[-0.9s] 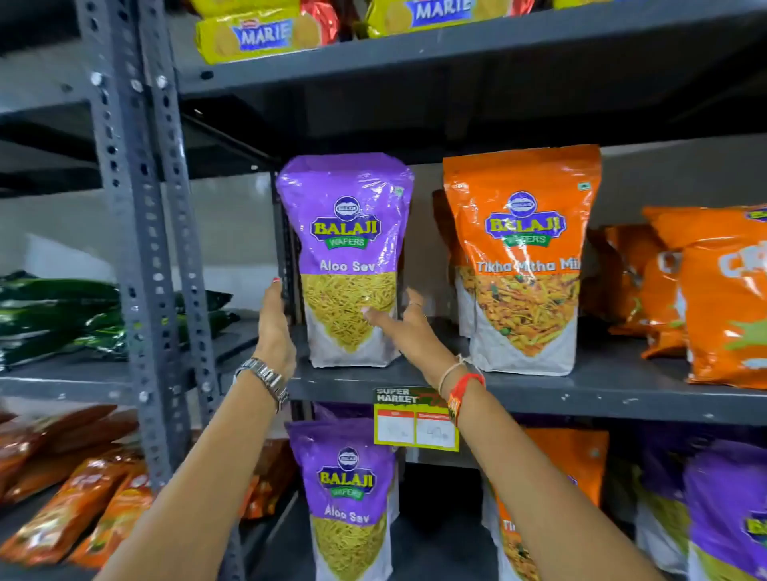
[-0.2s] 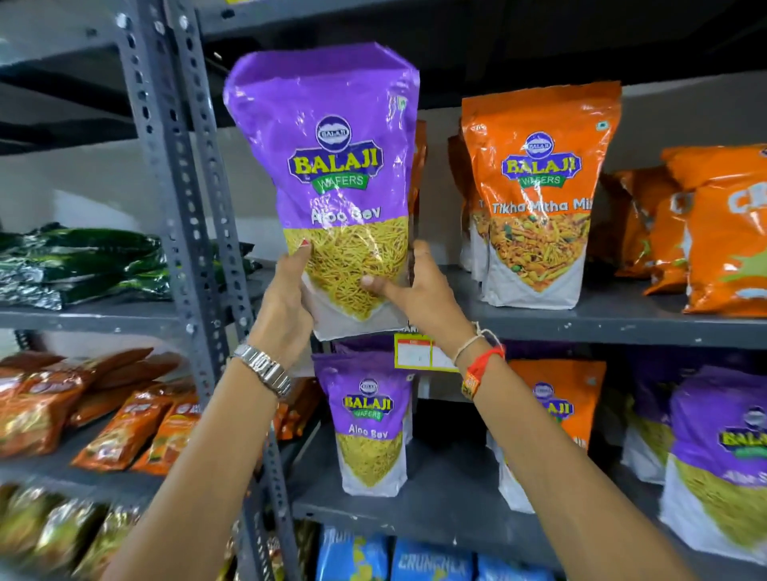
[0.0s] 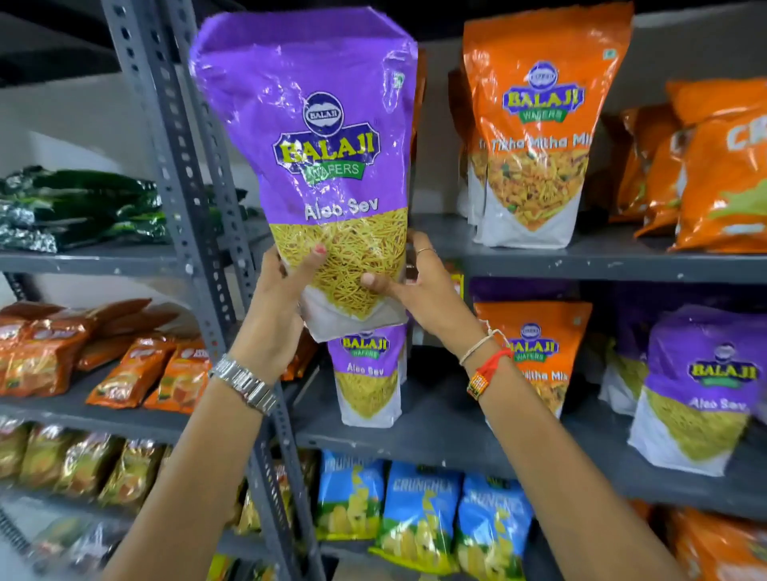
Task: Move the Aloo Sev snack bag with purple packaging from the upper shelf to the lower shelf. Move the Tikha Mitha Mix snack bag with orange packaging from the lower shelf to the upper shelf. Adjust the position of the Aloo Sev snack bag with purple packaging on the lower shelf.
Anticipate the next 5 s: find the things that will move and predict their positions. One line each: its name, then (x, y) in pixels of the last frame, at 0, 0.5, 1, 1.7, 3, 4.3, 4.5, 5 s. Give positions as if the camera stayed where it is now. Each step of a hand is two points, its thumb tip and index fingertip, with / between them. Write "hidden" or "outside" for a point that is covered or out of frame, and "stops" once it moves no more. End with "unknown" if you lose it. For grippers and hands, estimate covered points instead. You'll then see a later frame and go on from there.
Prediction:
purple Aloo Sev snack bag: (327, 177) (382, 388) (423, 364) (432, 372) stops
orange Tikha Mitha Mix snack bag: (537, 357) (537, 357) (537, 357) (530, 355) (479, 197) (359, 219) stops
left hand: (325, 253)/(314, 238) (396, 470)/(361, 441) (438, 418)/(405, 400) (531, 393)/(486, 375) (454, 253)/(445, 223) (337, 202)/(320, 192) (377, 298)/(370, 287) (414, 395)/(398, 389)
right hand: (359, 278)/(385, 240) (419, 464)/(425, 421) (450, 420)/(455, 387) (532, 397)/(561, 383) (486, 268)/(523, 250) (421, 211)/(441, 194) (475, 289)/(486, 285) (445, 380)/(451, 374)

